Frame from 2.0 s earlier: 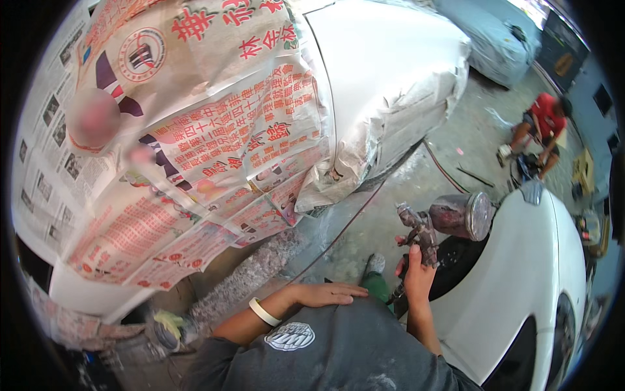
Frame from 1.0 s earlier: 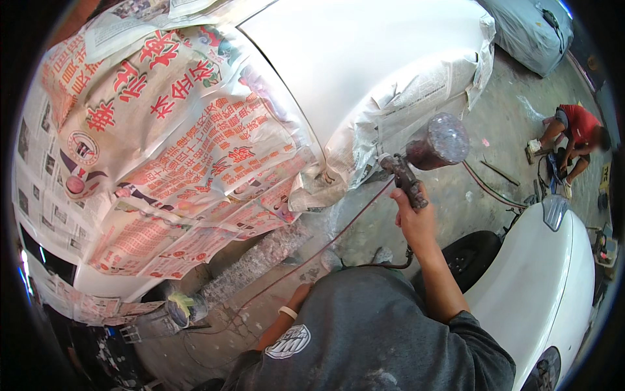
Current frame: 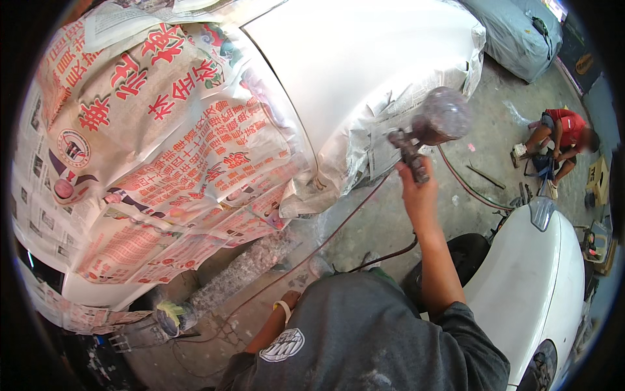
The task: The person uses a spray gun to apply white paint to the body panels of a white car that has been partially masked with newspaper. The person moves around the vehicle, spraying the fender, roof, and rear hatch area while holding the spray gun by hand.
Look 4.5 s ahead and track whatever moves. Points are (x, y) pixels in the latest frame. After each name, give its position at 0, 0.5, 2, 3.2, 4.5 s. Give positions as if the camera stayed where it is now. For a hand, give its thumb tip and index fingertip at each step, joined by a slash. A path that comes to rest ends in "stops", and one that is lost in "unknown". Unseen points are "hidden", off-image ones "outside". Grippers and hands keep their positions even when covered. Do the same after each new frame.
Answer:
paint-stained spray gun with cup: (415, 142) (372, 152) (414, 94) (397, 14) outside
dark red air hose: (386, 257) (387, 264) (404, 254) (402, 246) (420, 192)
left hand: (300, 295)/(301, 295) (297, 296)/(300, 293) (425, 188)/(439, 183) (313, 262)/(313, 258) (298, 278)/(299, 282)
right hand: (399, 165)/(410, 159) (367, 188)/(374, 182) (401, 130)/(406, 129) (383, 48)/(394, 57) outside

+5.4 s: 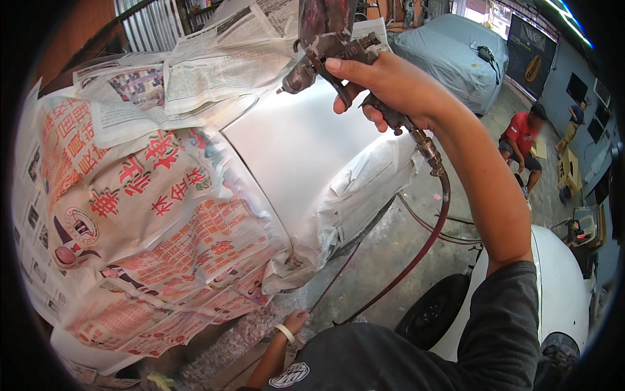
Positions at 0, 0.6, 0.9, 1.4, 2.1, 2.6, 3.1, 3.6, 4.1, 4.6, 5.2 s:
paint-stained spray gun with cup: (329, 49) (467, 150) (455, 194) (405, 185) (447, 127) (461, 121) (455, 114) (455, 108) (430, 119) (458, 97) (414, 107)
dark red air hose: (410, 266) (448, 267) (423, 287) (438, 245) (450, 194) (467, 181) (475, 162) (469, 165) (466, 169) (469, 167) (475, 149)
left hand: (308, 315)/(306, 311) (440, 237)/(445, 229) (437, 260)/(439, 258) (414, 242)/(415, 233) (421, 230)/(421, 223) (444, 204)/(444, 206) (448, 198)/(447, 201) (449, 198)/(446, 200) (450, 158)/(448, 152) (466, 133)/(467, 135) (435, 157)/(435, 154)
right hand: (333, 67)/(343, 83) (465, 163)/(453, 162) (452, 210)/(444, 205) (402, 212)/(402, 196) (444, 135)/(442, 138) (458, 128)/(457, 133) (458, 122)/(454, 124) (453, 117)/(454, 121) (441, 132)/(437, 132) (456, 106)/(456, 108) (430, 122)/(422, 121)

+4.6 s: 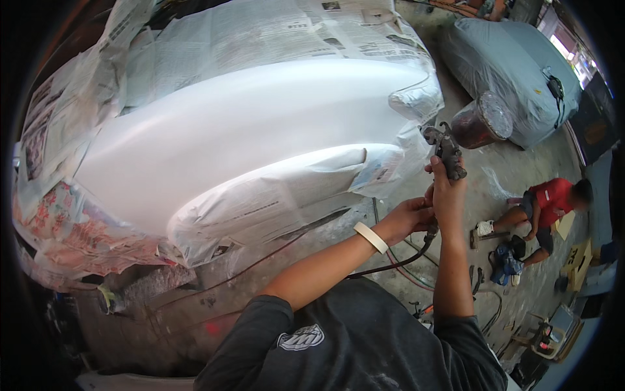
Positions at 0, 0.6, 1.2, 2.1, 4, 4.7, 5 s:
paint-stained spray gun with cup: (451, 142) (242, 169) (472, 95) (451, 52) (306, 115) (453, 137) (446, 155)
dark red air hose: (400, 264) (428, 245) (457, 223) (446, 223) (376, 270) (412, 264) (403, 268)
left hand: (434, 209)/(440, 208) (303, 244)/(314, 237) (463, 179)/(459, 161) (444, 94)/(464, 109) (312, 203)/(363, 174) (423, 181)/(450, 185) (416, 198)/(438, 205)
right hand: (435, 159)/(438, 161) (243, 218)/(257, 197) (466, 109)/(462, 115) (442, 58)/(441, 71) (315, 156)/(326, 148) (436, 158)/(438, 158) (438, 174)/(432, 175)

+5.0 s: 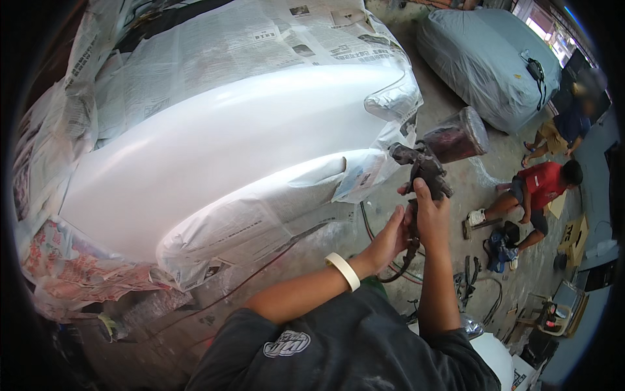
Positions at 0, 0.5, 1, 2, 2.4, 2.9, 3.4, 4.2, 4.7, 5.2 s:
paint-stained spray gun with cup: (428, 158) (430, 165) (411, 168) (198, 264) (173, 293) (168, 299) (208, 294) (175, 291) (172, 296) (156, 320)
dark red air hose: (394, 277) (395, 273) (389, 288) hidden hidden hidden hidden (196, 322) (189, 326) (176, 333)
left hand: (400, 205)/(424, 208) (375, 243)/(380, 246) (350, 292)/(356, 286) (248, 336)/(260, 324) (224, 341)/(237, 332) (219, 342)/(232, 334) (230, 330)/(238, 321) (172, 314)/(178, 314) (163, 309)/(169, 308) (145, 329)/(150, 328)
right hand: (421, 179)/(415, 180) (417, 178)/(414, 180) (404, 185)/(399, 190) (197, 299)/(206, 280) (177, 318)/(178, 304) (186, 316)/(175, 302) (200, 320)/(209, 301) (162, 299)/(169, 295) (160, 297)/(164, 296) (144, 321)/(145, 318)

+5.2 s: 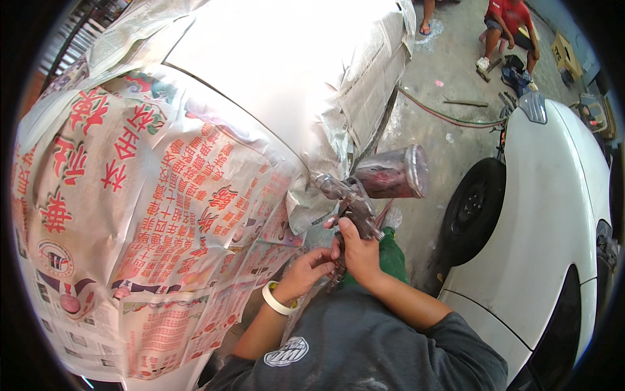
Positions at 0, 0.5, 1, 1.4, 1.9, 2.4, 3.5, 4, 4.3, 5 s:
paint-stained spray gun with cup: (359, 194) (359, 149) (312, 68) (374, 113) (373, 37) outside hidden outside outside outside
dark red air hose: (381, 217) (369, 263) (345, 270) (372, 272) (379, 244) (395, 228) (472, 156) (443, 131) (457, 148) (454, 120)
left hand: (333, 264)/(337, 258) (347, 273)/(353, 259) (330, 265)/(340, 254) (341, 271)/(349, 257) (343, 267)/(350, 252) (345, 267)/(351, 252) (432, 219)/(428, 175) (404, 213)/(408, 198) (400, 213)/(406, 203) (408, 156)/(404, 156)
right hand: (341, 218)/(335, 222) (342, 174)/(338, 178) (290, 106)/(292, 118) (352, 133)/(350, 140) (360, 59)/(359, 78) outside/(360, 18) unknown

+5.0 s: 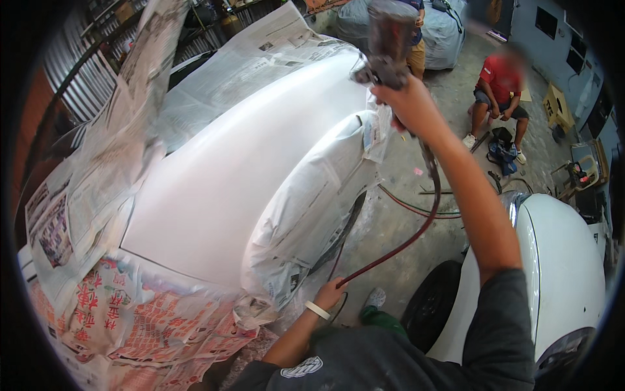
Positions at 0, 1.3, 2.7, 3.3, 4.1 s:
paint-stained spray gun with cup: (388, 65) (415, 96) (393, 31) (350, 9) (280, 6)
dark red air hose: (402, 246) (412, 189) (436, 125) (407, 112) (353, 53)
left hand: (346, 285)/(344, 282) (387, 205)/(379, 210) (419, 155)/(415, 157) (403, 158)/(404, 163) (415, 67)/(417, 71)
right hand: (374, 90)/(380, 94) (416, 109)/(417, 100) (400, 37)/(397, 39) (363, 9)/(357, 16) (294, 11)/(282, 18)

